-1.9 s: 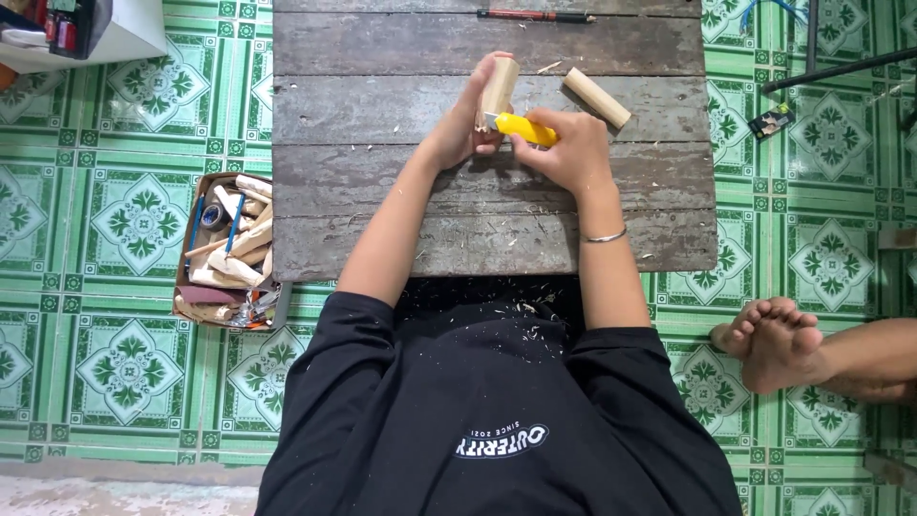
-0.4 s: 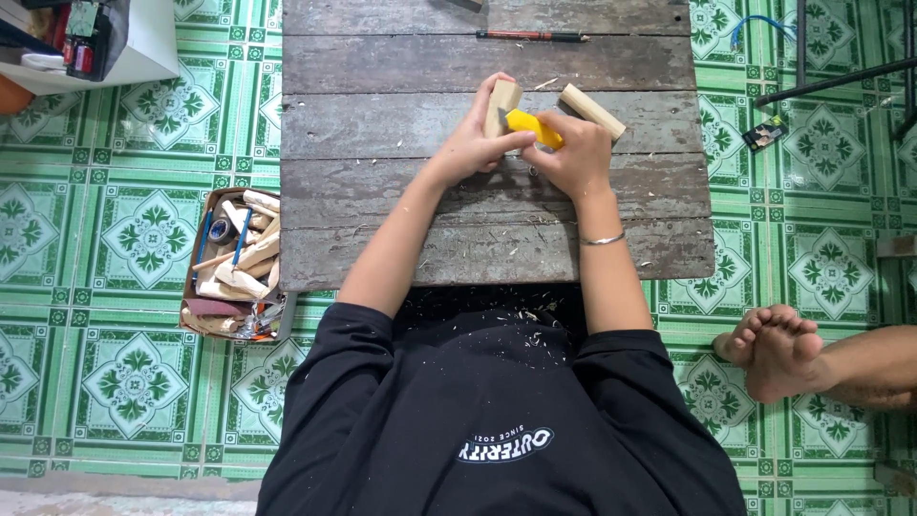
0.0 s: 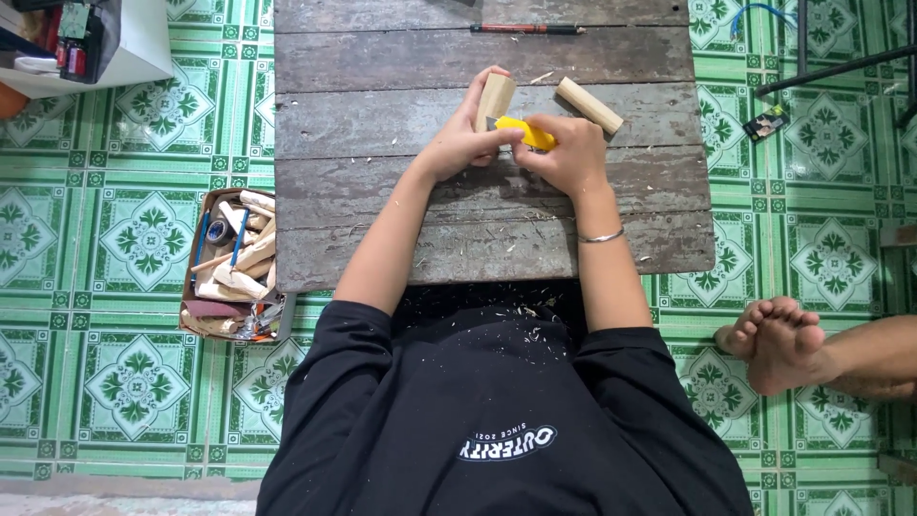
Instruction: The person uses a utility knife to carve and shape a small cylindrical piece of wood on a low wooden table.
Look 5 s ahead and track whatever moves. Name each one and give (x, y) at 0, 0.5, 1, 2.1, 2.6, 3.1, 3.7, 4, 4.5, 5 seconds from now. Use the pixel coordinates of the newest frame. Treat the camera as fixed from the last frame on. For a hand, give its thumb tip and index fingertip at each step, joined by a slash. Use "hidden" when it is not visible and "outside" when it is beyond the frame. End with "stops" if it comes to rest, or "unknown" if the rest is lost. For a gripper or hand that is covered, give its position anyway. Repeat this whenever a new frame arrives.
small pale wooden block: (494, 102) (494, 100) (514, 122) (504, 111) (504, 110) (504, 112) (504, 110) (502, 106) (499, 106) (495, 104)
yellow utility knife: (523, 132) (523, 129) (578, 96) (536, 129) (534, 132) (531, 135) (536, 127) (534, 133) (533, 130) (531, 123)
left hand: (516, 139)/(503, 67) (518, 130)/(504, 67) (544, 157)/(531, 89) (525, 134)/(518, 78) (525, 132)/(520, 79) (525, 144)/(520, 80) (530, 134)/(519, 79) (525, 142)/(512, 72) (524, 128)/(511, 75) (523, 119)/(506, 72)
right hand: (518, 145)/(527, 124) (516, 138)/(527, 121) (573, 102)/(579, 95) (533, 139)/(537, 125) (528, 142)/(534, 129) (530, 152)/(535, 130) (530, 139)/(539, 126) (530, 147)/(536, 132) (525, 140)/(539, 126) (521, 130)/(532, 126)

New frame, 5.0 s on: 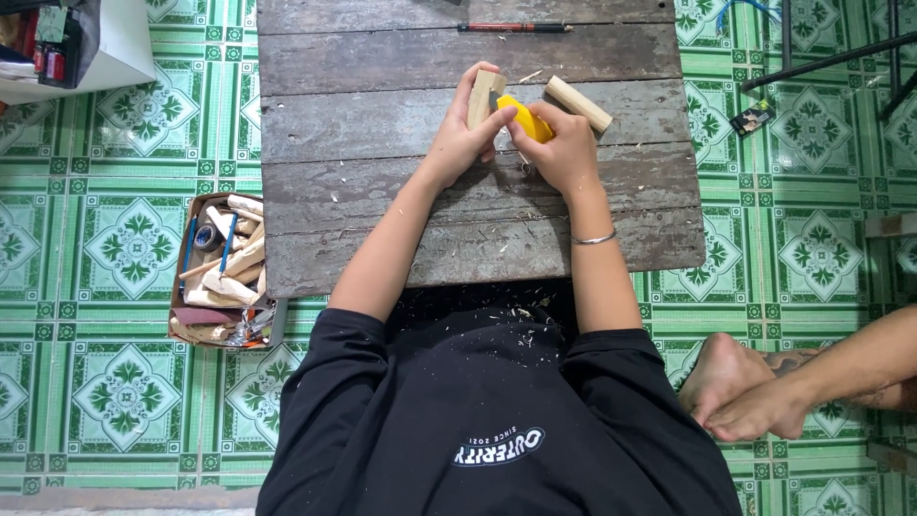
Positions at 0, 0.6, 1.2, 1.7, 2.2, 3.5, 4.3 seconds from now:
left hand: (513, 114)/(495, 66) (509, 116)/(496, 69) (515, 129)/(499, 59) (521, 153)/(511, 69) (520, 149)/(509, 81) (523, 138)/(506, 84) (524, 131)/(505, 85)
right hand: (512, 125)/(522, 121) (509, 126)/(524, 122) (524, 132)/(536, 112) (543, 109)/(543, 138) stops

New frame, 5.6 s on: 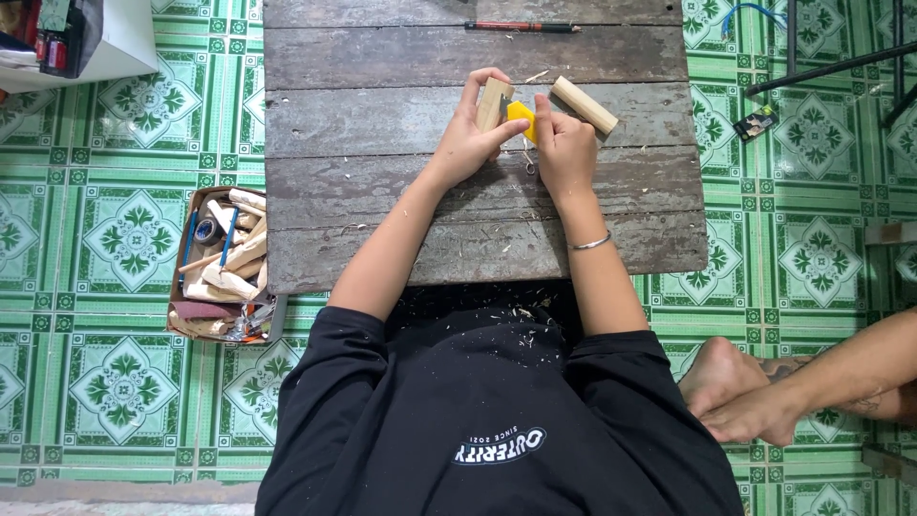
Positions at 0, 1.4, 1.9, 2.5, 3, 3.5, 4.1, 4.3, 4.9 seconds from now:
small pale wooden block: (493, 105) (492, 108) (492, 85) (492, 93) (492, 99) stops
yellow utility knife: (523, 116) (525, 113) (530, 86) (547, 82) (517, 108) (509, 120) (510, 128) (512, 115) (510, 132)
left hand: (525, 126)/(503, 78) (527, 122)/(507, 77) (481, 64)/(490, 40) (500, 79)/(502, 100) (516, 123)/(506, 96) (513, 136)/(484, 76) (516, 148)/(492, 65) (515, 133)/(495, 68) (513, 153)/(493, 57)
right hand: (539, 100)/(537, 144) (545, 96)/(539, 145) (552, 73)/(558, 114) (551, 61)/(566, 84) (536, 89)/(545, 114) (528, 103)/(531, 137) (530, 109)/(533, 142) (535, 99)/(534, 134) (528, 116)/(534, 142)

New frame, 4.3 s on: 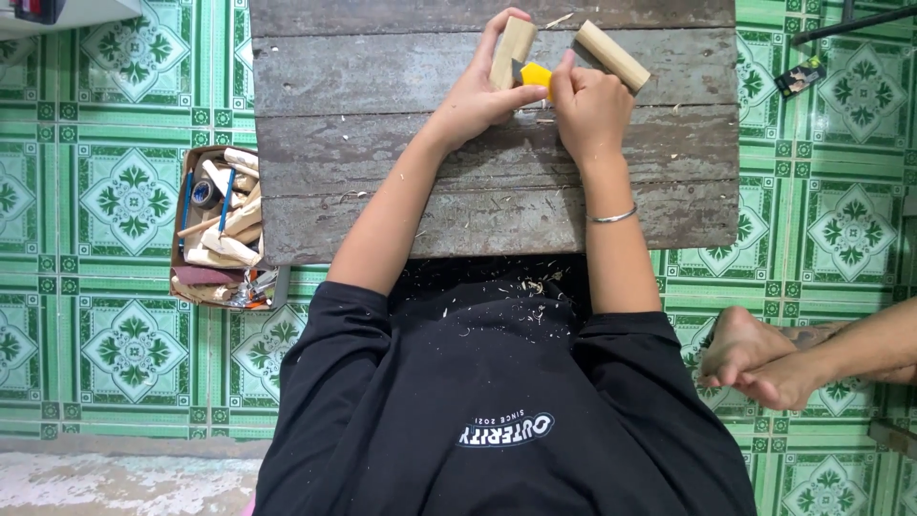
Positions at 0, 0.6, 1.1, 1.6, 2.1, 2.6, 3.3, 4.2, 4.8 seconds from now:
yellow utility knife: (537, 76) (534, 96) (535, 97) (534, 91) (533, 96) (533, 98) (535, 92) (539, 80) (534, 92)
left hand: (540, 98)/(522, 18) (536, 122)/(519, 3) (538, 119)/(518, 21) (537, 108)/(516, 14) (540, 117)/(509, 6) (542, 119)/(509, 4) (545, 113)/(516, 7) (543, 99)/(515, 8) (540, 114)/(526, 23)
right hand: (567, 57)/(561, 99) (557, 78)/(561, 108) (557, 78)/(560, 111) (559, 75)/(563, 113) (558, 78)/(559, 110) (558, 79)/(563, 107) (562, 74)/(564, 105) (569, 64)/(567, 99) (564, 73)/(564, 104)

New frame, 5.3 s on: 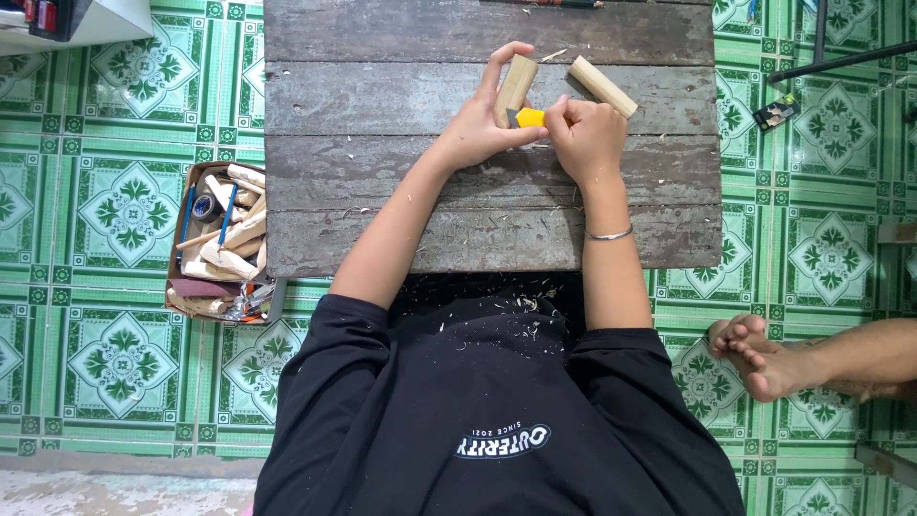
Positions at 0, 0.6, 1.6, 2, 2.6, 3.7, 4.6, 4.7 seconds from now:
yellow utility knife: (532, 118) (534, 118) (539, 112) (541, 106) (547, 97) (547, 104) (546, 96) (546, 96)
left hand: (541, 138)/(525, 48) (541, 141)/(526, 56) (546, 137)/(526, 58) (551, 130)/(525, 56) (555, 123)/(523, 55) (555, 129)/(534, 69) (554, 123)/(529, 67) (555, 121)/(529, 65)
right hand: (561, 103)/(557, 128) (563, 102)/(563, 130) (572, 100)/(565, 126) (575, 93)/(566, 126) (580, 87)/(566, 127) stops

